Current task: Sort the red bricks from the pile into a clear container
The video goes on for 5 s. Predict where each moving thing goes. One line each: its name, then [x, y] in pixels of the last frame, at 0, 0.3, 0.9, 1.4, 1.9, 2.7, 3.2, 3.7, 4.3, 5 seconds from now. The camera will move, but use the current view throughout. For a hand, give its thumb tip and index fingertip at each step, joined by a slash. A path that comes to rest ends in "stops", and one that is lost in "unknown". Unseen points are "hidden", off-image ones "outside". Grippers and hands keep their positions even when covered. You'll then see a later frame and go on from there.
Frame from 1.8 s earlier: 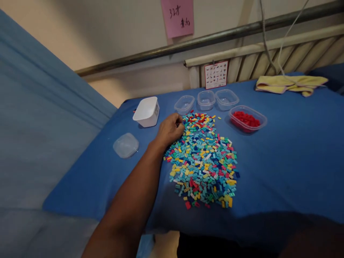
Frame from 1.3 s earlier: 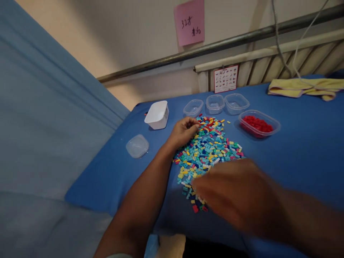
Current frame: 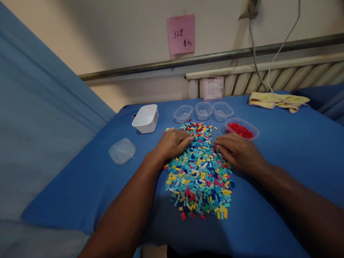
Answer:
clear container of red bricks: [241, 130] [241, 130] [241, 130] [241, 130] [241, 130] [237, 129] [231, 128] [234, 130] stops
right hand: [218, 148]/[212, 146] [209, 140]/[205, 137] [201, 136]/[199, 136] [198, 131]/[198, 128] [194, 130]/[199, 131] [239, 126]/[239, 123] [225, 131]/[231, 120] [187, 135]/[193, 125] [175, 136]/[182, 125] [177, 130]/[186, 125]

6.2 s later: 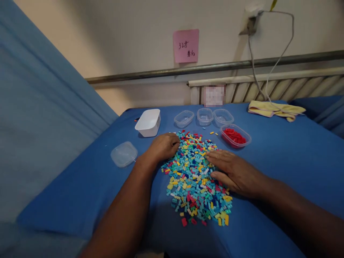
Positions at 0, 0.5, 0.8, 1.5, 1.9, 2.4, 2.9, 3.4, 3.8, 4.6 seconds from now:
left hand: [177, 145]/[181, 149] [202, 148]/[203, 149] [199, 148]/[198, 150] [192, 151]/[194, 154] [190, 154]/[190, 154] [196, 151]/[201, 147] [195, 149]/[197, 151] [211, 142]/[206, 148] [224, 147]/[218, 146] [201, 136]/[201, 134]
right hand: [210, 176]/[202, 161] [207, 190]/[204, 185] [211, 176]/[209, 177] [218, 157]/[215, 164] [218, 157]/[217, 164] [217, 157]/[218, 166] [217, 158]/[219, 167] [215, 156]/[213, 150] [219, 151]/[218, 150] [234, 146]/[230, 143]

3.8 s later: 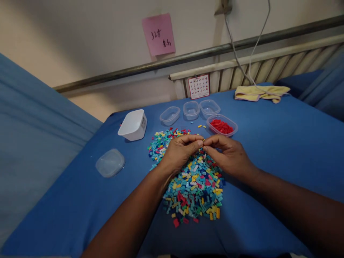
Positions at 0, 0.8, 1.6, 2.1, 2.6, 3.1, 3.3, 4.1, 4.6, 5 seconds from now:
left hand: [207, 143]/[203, 141] [185, 134]/[186, 131] [170, 139]/[173, 137] [171, 139]/[172, 140] [191, 130]/[187, 133] [195, 115]/[196, 115] [172, 124]/[173, 124] [172, 135]/[175, 133] [166, 127]/[166, 125] [168, 137]/[169, 139]
right hand: [204, 147]/[203, 146] [219, 140]/[214, 137] [241, 118]/[240, 115] [239, 120]/[237, 118] [236, 119]/[234, 118] [235, 119]/[233, 119] [234, 119]/[232, 119] stops

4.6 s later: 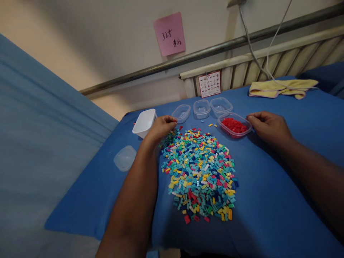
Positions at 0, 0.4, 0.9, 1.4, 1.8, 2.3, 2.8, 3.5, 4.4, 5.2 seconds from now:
small red brick: hidden [181, 128] [182, 128] [183, 129] [199, 128] hidden hidden hidden hidden hidden
left hand: [177, 125]/[177, 123] [179, 135]/[179, 137] [182, 137]/[182, 138] [184, 124]/[182, 128] [201, 123]/[198, 127] [193, 114]/[194, 115] [181, 129]/[183, 129] [221, 114]/[224, 108] [181, 137]/[185, 137] [185, 135]/[188, 133]

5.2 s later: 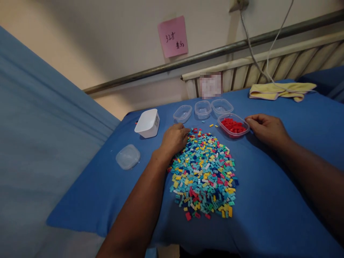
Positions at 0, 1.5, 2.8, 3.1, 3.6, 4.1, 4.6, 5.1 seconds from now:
left hand: [186, 135]/[189, 133] [220, 138]/[215, 141] [192, 140]/[197, 140] [193, 140]/[197, 139] [191, 141]/[194, 140] [216, 145]/[213, 142] [218, 142]/[215, 143] [217, 143]/[215, 140]
right hand: [247, 121]/[245, 122] [218, 143]/[214, 142] [248, 120]/[246, 119] [247, 120]/[245, 120] [250, 118]/[247, 117] [218, 146]/[210, 141] [218, 146]/[209, 142] [220, 145]/[216, 143]

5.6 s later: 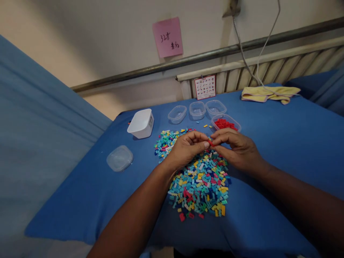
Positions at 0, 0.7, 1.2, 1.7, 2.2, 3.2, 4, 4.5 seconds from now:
left hand: [213, 145]/[208, 142] [211, 147]/[205, 140] [211, 144]/[204, 139] [211, 144]/[206, 139] [211, 144]/[207, 137] [180, 132]/[182, 130] [186, 130]/[186, 131] [186, 128]/[189, 126]
right hand: [214, 146]/[213, 146] [211, 148]/[210, 143] [210, 147]/[210, 143] [210, 146]/[210, 141] [210, 147]/[210, 144] [244, 117]/[242, 115] [239, 118]/[238, 117] [238, 119]/[237, 118]

